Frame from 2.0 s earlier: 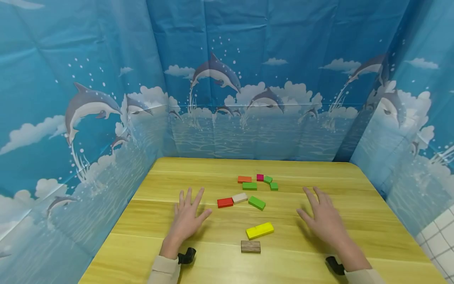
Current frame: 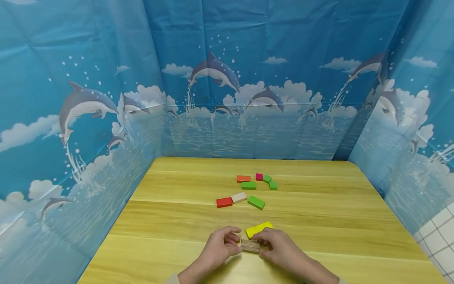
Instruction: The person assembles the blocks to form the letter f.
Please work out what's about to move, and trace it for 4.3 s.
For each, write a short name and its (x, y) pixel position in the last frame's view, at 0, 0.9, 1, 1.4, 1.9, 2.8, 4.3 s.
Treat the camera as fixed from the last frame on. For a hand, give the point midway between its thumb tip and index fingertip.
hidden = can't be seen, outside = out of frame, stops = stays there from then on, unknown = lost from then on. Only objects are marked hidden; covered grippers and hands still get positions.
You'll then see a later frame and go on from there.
right hand: (262, 247) (255, 247) (256, 246) (255, 245) (251, 247) (251, 250) (267, 224)

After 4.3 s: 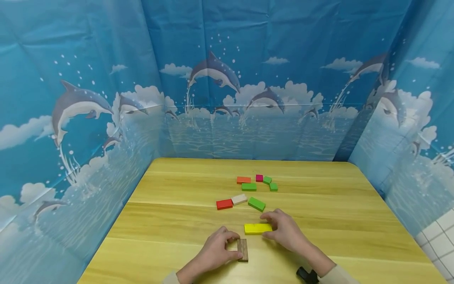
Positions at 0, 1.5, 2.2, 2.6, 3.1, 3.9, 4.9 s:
long yellow block: (258, 229) (259, 228) (257, 220) (255, 217) (252, 216) (245, 222) (242, 225)
right hand: (268, 226) (270, 228) (268, 216) (265, 209) (262, 206) (252, 210) (248, 223)

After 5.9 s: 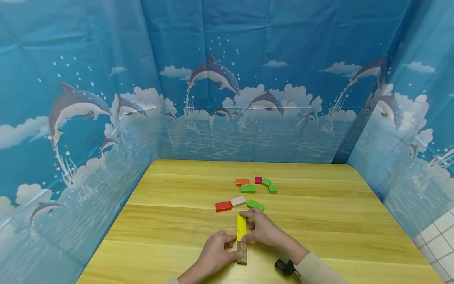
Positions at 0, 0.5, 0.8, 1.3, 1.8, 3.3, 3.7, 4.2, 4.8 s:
right hand: (247, 226) (250, 213) (251, 204) (250, 200) (249, 201) (250, 191) (248, 188) (247, 192) (247, 195)

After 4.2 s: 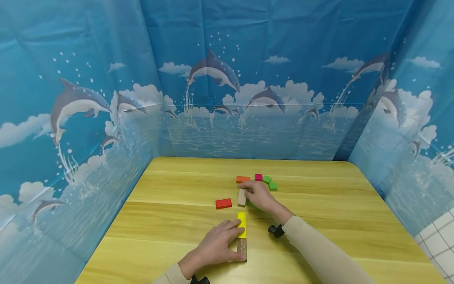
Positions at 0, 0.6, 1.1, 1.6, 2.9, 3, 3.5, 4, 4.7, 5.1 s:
pale beige wooden block: (242, 197) (241, 201) (241, 204) stops
right hand: (247, 189) (247, 193) (246, 197) (245, 202) (247, 203) (247, 205) (247, 214) stops

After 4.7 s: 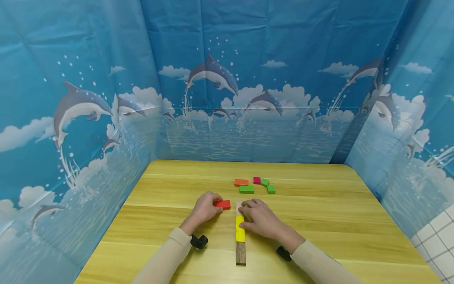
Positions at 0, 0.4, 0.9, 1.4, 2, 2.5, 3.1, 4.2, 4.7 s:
left hand: (231, 205) (233, 204) (235, 205) (235, 206) (236, 206) (237, 203) (246, 215) (249, 224) (249, 224)

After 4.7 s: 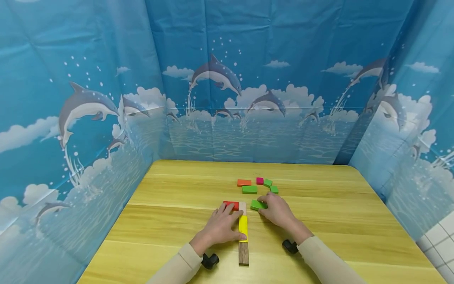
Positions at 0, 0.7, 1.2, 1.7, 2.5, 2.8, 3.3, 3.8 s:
right hand: (265, 206) (262, 205) (261, 206) (260, 205) (261, 205) (261, 200) (263, 194) (263, 190)

